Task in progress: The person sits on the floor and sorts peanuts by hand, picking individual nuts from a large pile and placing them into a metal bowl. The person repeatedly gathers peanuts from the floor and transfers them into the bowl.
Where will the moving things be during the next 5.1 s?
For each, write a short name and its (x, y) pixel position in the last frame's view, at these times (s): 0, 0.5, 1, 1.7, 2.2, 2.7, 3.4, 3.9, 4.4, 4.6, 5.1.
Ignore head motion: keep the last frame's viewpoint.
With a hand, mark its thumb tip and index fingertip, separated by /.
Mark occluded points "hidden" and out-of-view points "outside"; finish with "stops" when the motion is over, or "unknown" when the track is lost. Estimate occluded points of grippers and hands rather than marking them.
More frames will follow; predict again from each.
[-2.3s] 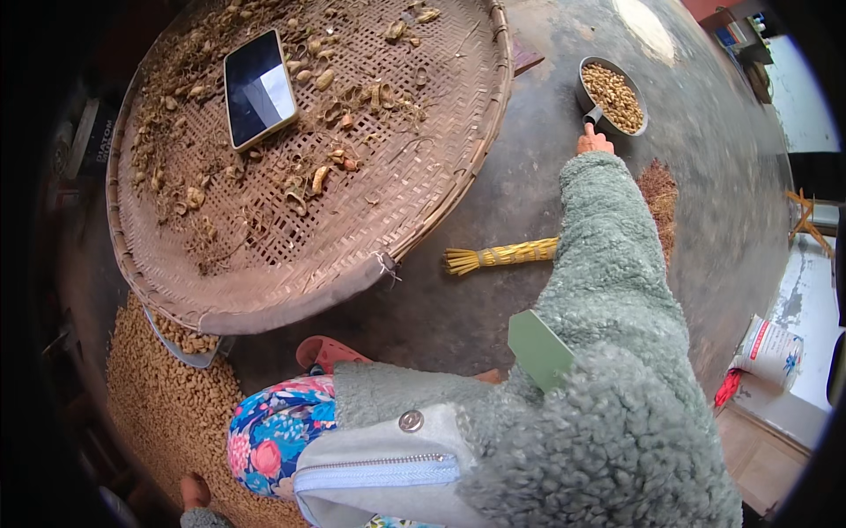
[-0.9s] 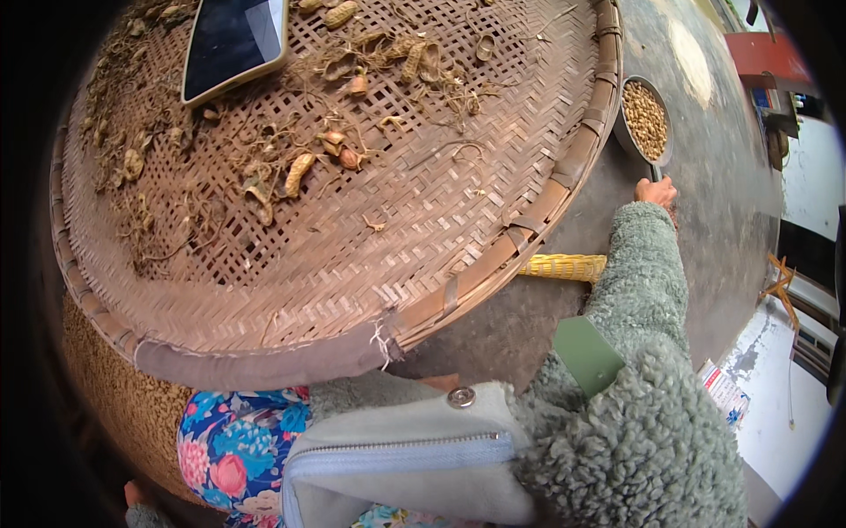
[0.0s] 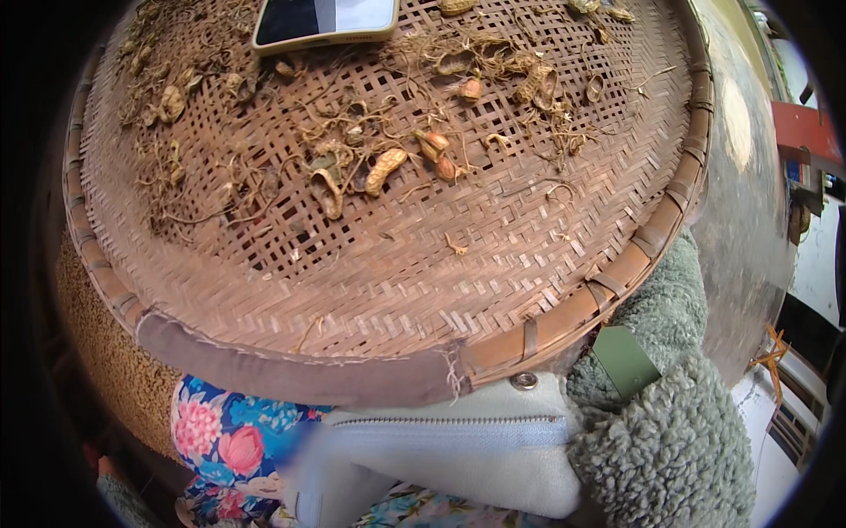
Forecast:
small metal saucepan of peanuts: (656, 186) (637, 201) (582, 231) hidden hidden hidden hidden hidden hidden hidden hidden
left hand: (108, 440)/(110, 441) (139, 331)/(138, 327) (168, 348)/(166, 344) (168, 359)/(170, 356) (165, 244)/(165, 228) (161, 250)/(158, 232) (159, 251)/(151, 232) (159, 255)/(139, 240) (164, 253)/(134, 225) (163, 262)/(128, 236) (201, 370)/(188, 350)
right hand: (647, 217)/(659, 206) (585, 247)/(602, 233) (531, 305)/(545, 288) (141, 293)/(133, 272) (158, 201)/(138, 191) (197, 95)/(200, 58) (128, 189)/(122, 164) (168, 106)/(175, 74) (114, 196)/(107, 175) (120, 159)/(123, 139) (166, 94)/(170, 75)

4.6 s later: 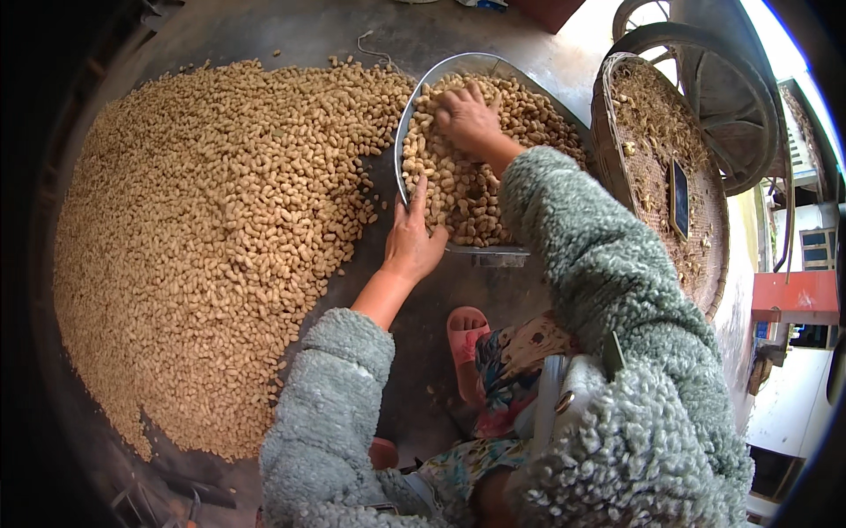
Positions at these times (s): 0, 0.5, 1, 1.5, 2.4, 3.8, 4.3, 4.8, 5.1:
left hand: (437, 229)/(422, 173) (322, 359)/(320, 329) (301, 433)/(300, 420) (319, 486)/(315, 478) (316, 481)/(313, 475) (438, 242)/(437, 208) (477, 218)/(479, 191) (323, 390)/(317, 384) (313, 419)/(298, 418)
right hand: (438, 109)/(439, 96) (520, 126)/(527, 117) (484, 162)/(491, 152) (459, 193)/(459, 189) (426, 217)/(432, 206) (441, 234)/(446, 236) (489, 277)/(493, 273) (653, 163)/(643, 146) (429, 327)/(417, 326)

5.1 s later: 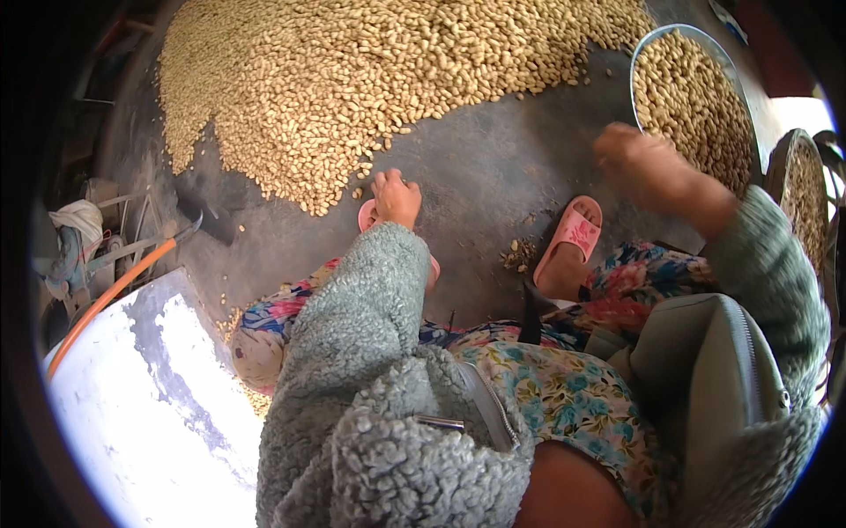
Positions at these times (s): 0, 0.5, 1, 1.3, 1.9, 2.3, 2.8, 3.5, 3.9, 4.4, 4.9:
handful of peanuts: hidden hidden hidden hidden hidden hidden hidden hidden (569, 145) (573, 165) (567, 150)
left hand: (409, 185)/(396, 174) (448, 85)/(437, 40) (464, 158)/(481, 123) (477, 200)/(482, 158) (497, 127)/(499, 96) (489, 157)/(483, 122) (525, 182)/(530, 147) (559, 140)/(558, 135) (577, 149)/(575, 143) (579, 158)/(581, 158) (560, 139)/(569, 143)
right hand: (614, 168)/(603, 161) (517, 64)/(523, 30) (520, 141)/(501, 112) (494, 170)/(482, 141) (514, 198)/(503, 164) (530, 158)/(530, 125) (611, 228)/(614, 227) (594, 125)/(592, 121) (598, 164)/(591, 164) (584, 158)/(578, 165) (591, 139)/(589, 138)

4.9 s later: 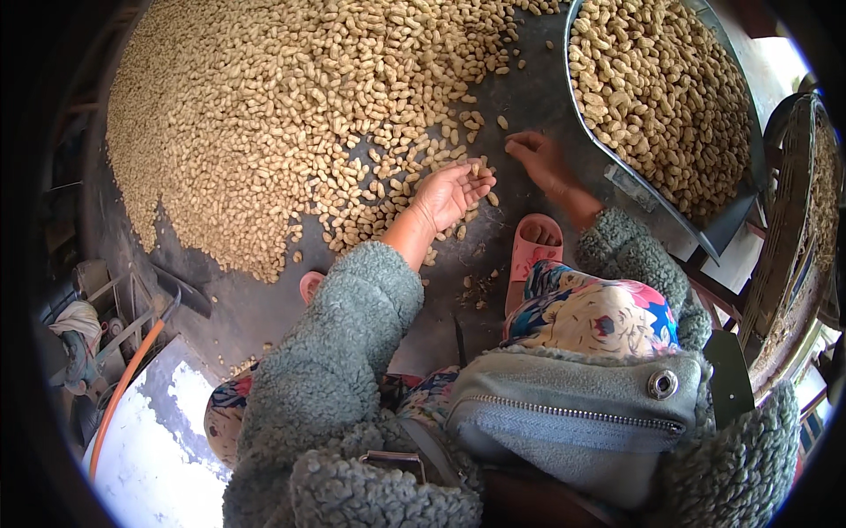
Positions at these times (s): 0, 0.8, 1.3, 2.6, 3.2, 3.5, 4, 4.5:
handful of peanuts: (478, 172) (445, 178) (430, 179) hidden hidden hidden (418, 147) (427, 146)
handful of peanuts: hidden hidden hidden hidden hidden (495, 118) (499, 129) (506, 145)
left hand: (466, 162)/(480, 162) (435, 157)/(458, 159) (430, 180)/(429, 169) (443, 132)/(432, 132) (429, 124)/(434, 131) (453, 132)/(447, 127) (425, 119)/(431, 130) (436, 121)/(441, 128)
right hand: (507, 146)/(507, 143) (499, 120)/(507, 116) (509, 135)/(511, 134) (482, 122)/(488, 118) (475, 100)/(481, 100) (489, 99)/(486, 110) (493, 114)/(490, 122) (496, 131)/(496, 139)

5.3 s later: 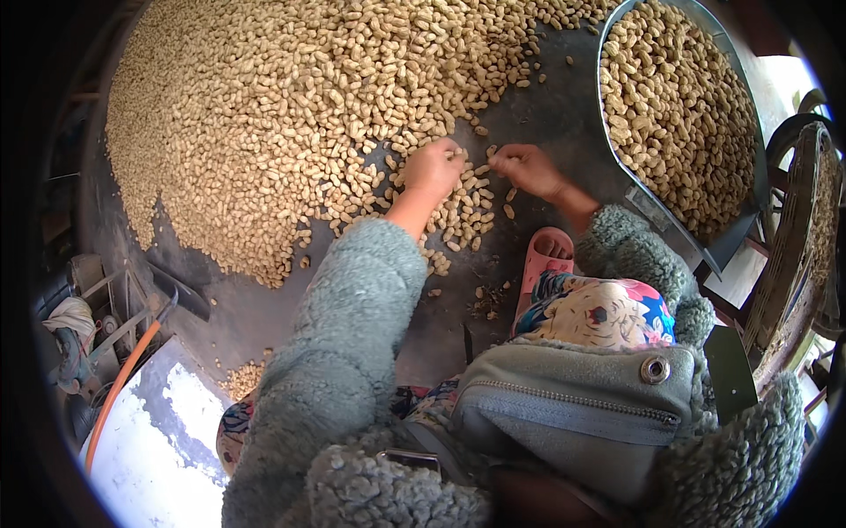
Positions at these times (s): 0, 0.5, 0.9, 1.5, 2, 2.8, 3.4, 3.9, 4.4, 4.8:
handful of peanuts: (453, 157) (442, 179) (433, 197) (408, 233) hidden hidden hidden hidden hidden hidden
left hand: (454, 155)/(448, 152) (456, 168)/(447, 169) (436, 168)/(455, 181) (414, 207)/(426, 222) (262, 416)/(260, 414) (458, 218)/(457, 199) (449, 171)/(446, 172) (461, 202)/(451, 193) (454, 194)/(450, 188) (472, 211)/(465, 200)
right hand: (490, 162)/(484, 160) (504, 156)/(492, 166) (485, 185)/(486, 178) (490, 158)/(491, 155) (514, 179)/(519, 171) (499, 167)/(501, 172) (485, 191)/(492, 189) (487, 194)/(490, 190) (491, 207)/(495, 194) (482, 195)/(491, 196)

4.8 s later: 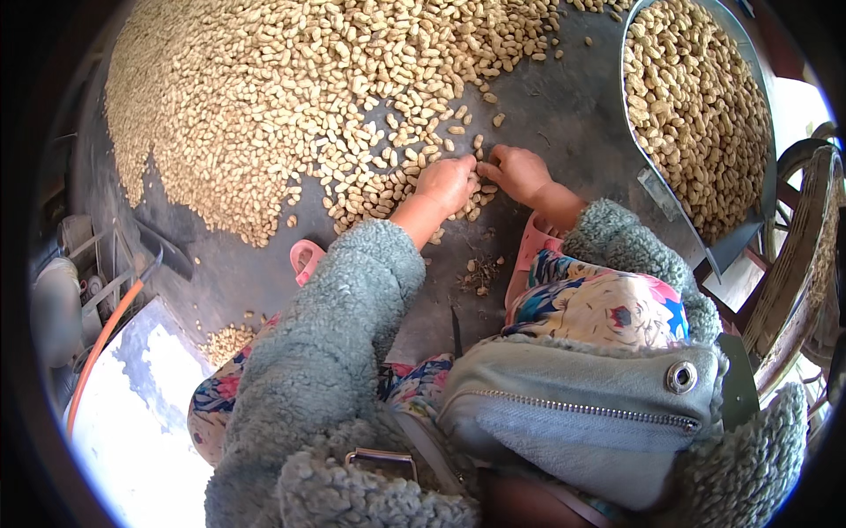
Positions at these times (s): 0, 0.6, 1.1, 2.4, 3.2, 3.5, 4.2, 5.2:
handful of peanuts: (441, 154) (424, 153) (416, 158) (438, 190) (365, 238) hidden hidden hidden
left hand: (475, 179)/(469, 167) (438, 153)/(429, 152) (426, 135)/(434, 146) (446, 173)/(451, 184) (377, 228)/(385, 243) (271, 351)/(277, 346) (357, 247)/(359, 246) (330, 217)/(336, 223)
right hand: (487, 164)/(496, 167) (474, 142)/(481, 134) (494, 173)/(500, 169) (486, 194)/(490, 181) (466, 176)/(462, 174) (401, 192)/(384, 184) (380, 236)/(352, 219) (358, 193)/(361, 189)

